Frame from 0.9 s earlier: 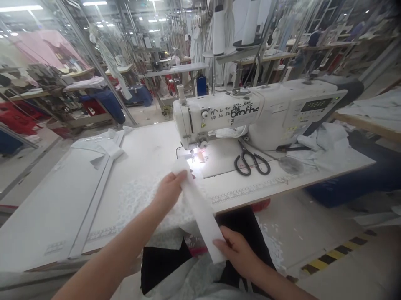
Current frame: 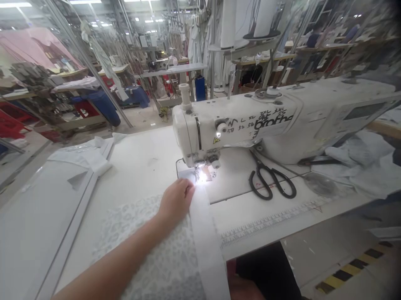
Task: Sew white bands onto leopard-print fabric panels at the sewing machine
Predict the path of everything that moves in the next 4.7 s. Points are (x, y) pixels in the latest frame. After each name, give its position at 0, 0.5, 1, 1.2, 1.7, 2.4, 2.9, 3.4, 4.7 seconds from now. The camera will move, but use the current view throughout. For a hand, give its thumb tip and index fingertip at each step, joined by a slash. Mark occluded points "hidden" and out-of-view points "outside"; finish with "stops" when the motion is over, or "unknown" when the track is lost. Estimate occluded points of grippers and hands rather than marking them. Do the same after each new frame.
leopard-print fabric panel: (154, 246) (154, 250) (153, 245) (152, 243) (153, 238) (151, 231) (155, 228) (157, 225) (149, 226)
white fabric band: (207, 242) (207, 244) (210, 245) (209, 241) (209, 238) (204, 230) (203, 223) stops
left hand: (191, 187)/(192, 193) (192, 187)/(192, 189) (203, 207)/(202, 191) (201, 200)/(200, 185) (199, 196)/(200, 181) (195, 196)/(197, 181) (180, 208)/(176, 191) (179, 199)/(176, 183) (196, 208)/(195, 193)

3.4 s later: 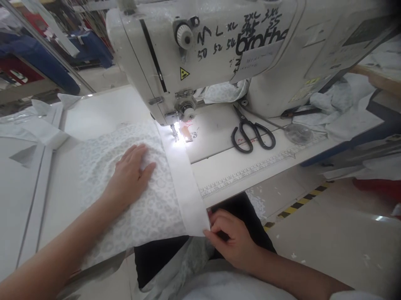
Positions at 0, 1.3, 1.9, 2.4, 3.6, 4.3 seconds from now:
leopard-print fabric panel: (132, 192) (118, 193) (127, 179) (130, 179) (130, 185) (130, 183)
white fabric band: (186, 185) (179, 185) (176, 174) (182, 178) (187, 189) (187, 189)
left hand: (153, 164)/(149, 149) (173, 170)/(171, 156) (160, 131)/(160, 122) (182, 256)/(200, 242) (195, 260)/(212, 251) (205, 265)/(214, 257)
right hand: (210, 230)/(217, 242) (201, 218)/(194, 230) (187, 168)/(182, 175) (201, 227)/(202, 229) (214, 258)/(216, 259) (217, 256)/(218, 264)

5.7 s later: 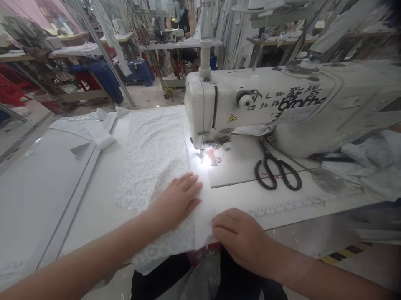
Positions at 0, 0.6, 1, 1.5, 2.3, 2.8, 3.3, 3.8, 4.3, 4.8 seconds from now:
leopard-print fabric panel: (157, 175) (157, 162) (157, 147) (157, 148) (158, 145) (155, 146) (129, 156) (79, 188) (99, 176) (108, 167)
white fabric band: (202, 185) (193, 156) (189, 137) (185, 135) (185, 133) (187, 133) (140, 170) (52, 228) (78, 210) (90, 194)
left hand: (199, 204)/(205, 191) (199, 186)/(202, 171) (195, 170)/(199, 160) (194, 173)/(203, 170) (193, 163)/(201, 161) (194, 164)/(200, 161) (171, 170)/(172, 163) (168, 188)/(171, 171) (188, 172)/(186, 156) (191, 161)/(190, 155)
right hand: (221, 231)/(215, 243) (210, 183)/(208, 190) (206, 170)/(204, 175) (208, 174)/(203, 173) (208, 172)/(206, 170) (210, 170)/(207, 170) (171, 186)/(161, 170) (166, 251)/(164, 215) (205, 209)/(196, 187) (211, 186)/(204, 173)

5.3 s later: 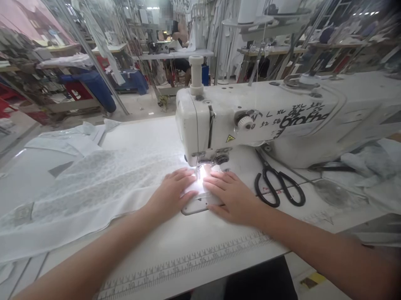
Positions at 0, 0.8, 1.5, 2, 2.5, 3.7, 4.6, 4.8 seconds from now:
leopard-print fabric panel: (100, 192) (109, 188) (90, 191) (79, 195) (68, 198) outside outside outside
white fabric band: (81, 223) (93, 218) (70, 221) (52, 233) (31, 246) outside outside outside
black scissors: (274, 181) (274, 181) (274, 181) (271, 180) (272, 214) outside (293, 276) (297, 232)
left hand: (196, 191)/(198, 180) (194, 188)/(199, 181) (181, 173)/(189, 173) unknown
right hand: (210, 205)/(203, 185) (210, 204)/(203, 182) (232, 194)/(226, 188) (274, 189)/(279, 180) (264, 219)/(275, 218) outside (266, 254)/(284, 252) (276, 220)/(279, 211)

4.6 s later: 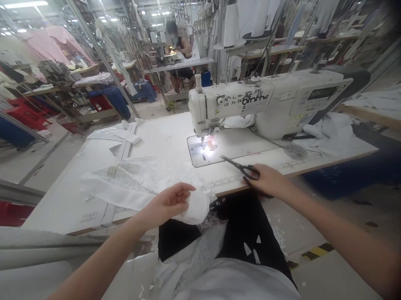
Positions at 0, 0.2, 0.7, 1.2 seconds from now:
black scissors: (247, 171) (251, 154) (258, 141) (258, 141)
left hand: (189, 204)/(196, 192) (181, 204)/(190, 189) (190, 199)/(201, 184) (215, 202)/(217, 199)
right hand: (243, 179)/(254, 178) (248, 161)/(252, 157) (208, 197)/(214, 199) (222, 197)/(224, 198)

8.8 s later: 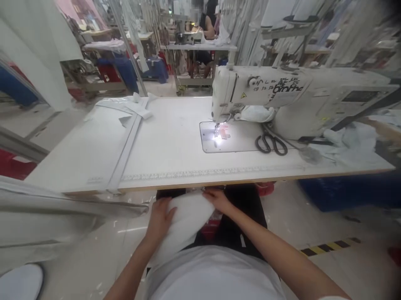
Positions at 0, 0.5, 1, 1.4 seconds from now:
pale fabric panel: (185, 219) (187, 217) (184, 218) (174, 222)
left hand: (173, 207)/(171, 199) (180, 197)/(182, 197) (173, 194)/(175, 193) (159, 190)/(159, 194)
right hand: (201, 193)/(201, 195) (204, 191)/(204, 194) (200, 192)/(199, 191) (196, 214)/(193, 214)

